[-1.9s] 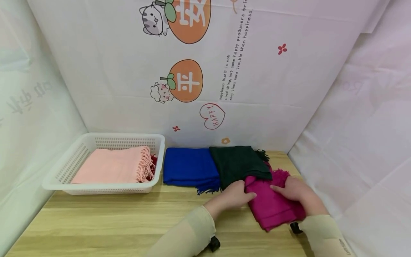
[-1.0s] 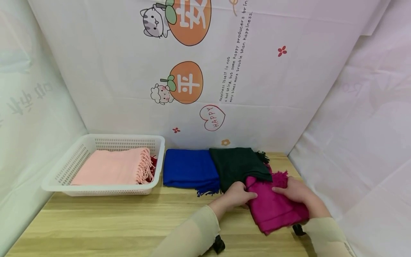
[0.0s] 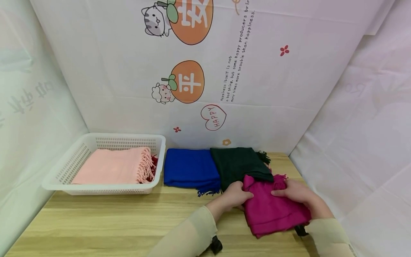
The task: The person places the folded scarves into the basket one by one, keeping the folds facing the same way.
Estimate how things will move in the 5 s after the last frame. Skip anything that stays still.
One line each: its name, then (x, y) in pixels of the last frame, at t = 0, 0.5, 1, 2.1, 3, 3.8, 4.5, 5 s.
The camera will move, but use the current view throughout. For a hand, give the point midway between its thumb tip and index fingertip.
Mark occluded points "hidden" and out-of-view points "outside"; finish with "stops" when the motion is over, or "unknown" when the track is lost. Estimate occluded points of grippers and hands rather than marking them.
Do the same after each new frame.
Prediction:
magenta folded scarf: (272, 205) (271, 206) (266, 206) (247, 207) (235, 205) (224, 198) (209, 186) (199, 177)
left hand: (256, 193) (254, 194) (249, 194) (228, 194) (216, 192) (204, 183) (189, 172) (178, 163)
right hand: (278, 189) (278, 189) (276, 190) (263, 189) (250, 189) (241, 183) (229, 173) (221, 165)

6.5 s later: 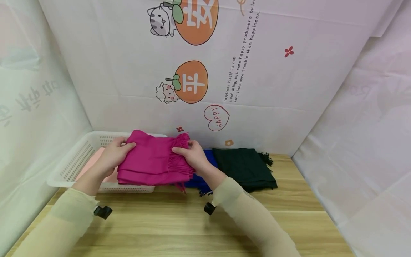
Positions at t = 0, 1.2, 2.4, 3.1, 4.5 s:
magenta folded scarf: (155, 158) (131, 156) (118, 158) (114, 160) (115, 160)
left hand: (138, 144) (117, 141) (101, 141) (96, 144) (97, 145)
right hand: (182, 146) (161, 143) (147, 146) stops

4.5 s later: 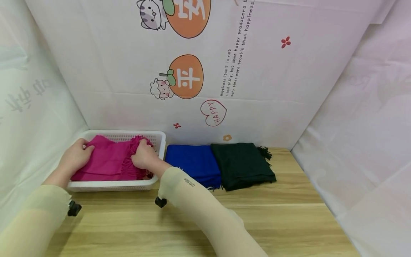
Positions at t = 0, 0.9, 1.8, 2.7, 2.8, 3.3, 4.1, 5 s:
left hand: (93, 145) (93, 149) (98, 149) (99, 152) (99, 154) (98, 158) (112, 156) (133, 149)
right hand: (142, 146) (141, 150) (142, 153) (144, 156) (144, 156) (145, 154) (156, 152) (178, 152)

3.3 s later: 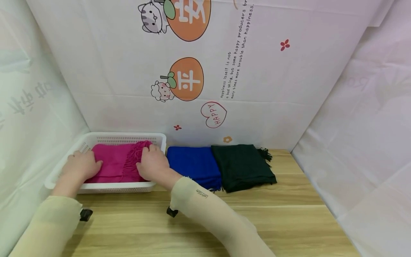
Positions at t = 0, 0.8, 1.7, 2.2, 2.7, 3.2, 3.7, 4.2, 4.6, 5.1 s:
left hand: (99, 160) (113, 158) (134, 151) (143, 151) (153, 150) (162, 150) (172, 151) (184, 155) (196, 160) (207, 162)
right hand: (146, 156) (157, 154) (178, 154) (190, 155) (201, 155) (213, 155) (223, 154) (235, 155) (244, 154) (253, 155)

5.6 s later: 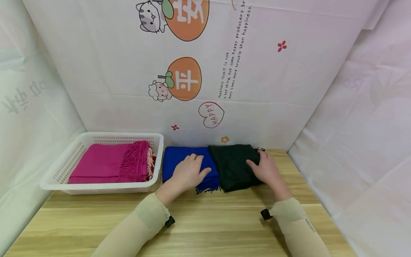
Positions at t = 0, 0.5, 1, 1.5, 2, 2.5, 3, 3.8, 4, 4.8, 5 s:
left hand: (211, 163) (218, 162) (225, 161) (226, 160) (225, 162) (224, 161) (222, 159) (225, 166) (225, 165) (229, 170) (230, 170)
right hand: (258, 155) (262, 157) (263, 158) (263, 159) (261, 161) (261, 163) (261, 163) (260, 165) (261, 166) (264, 170) (264, 170)

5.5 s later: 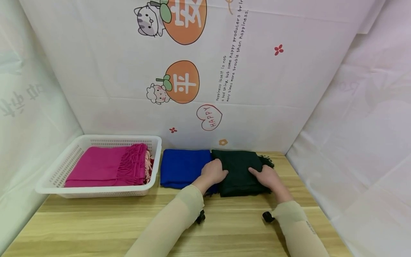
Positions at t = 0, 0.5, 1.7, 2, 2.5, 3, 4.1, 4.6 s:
left hand: (228, 172) (227, 170) (227, 172) (227, 172) (228, 166) (230, 164) (227, 157) (223, 157)

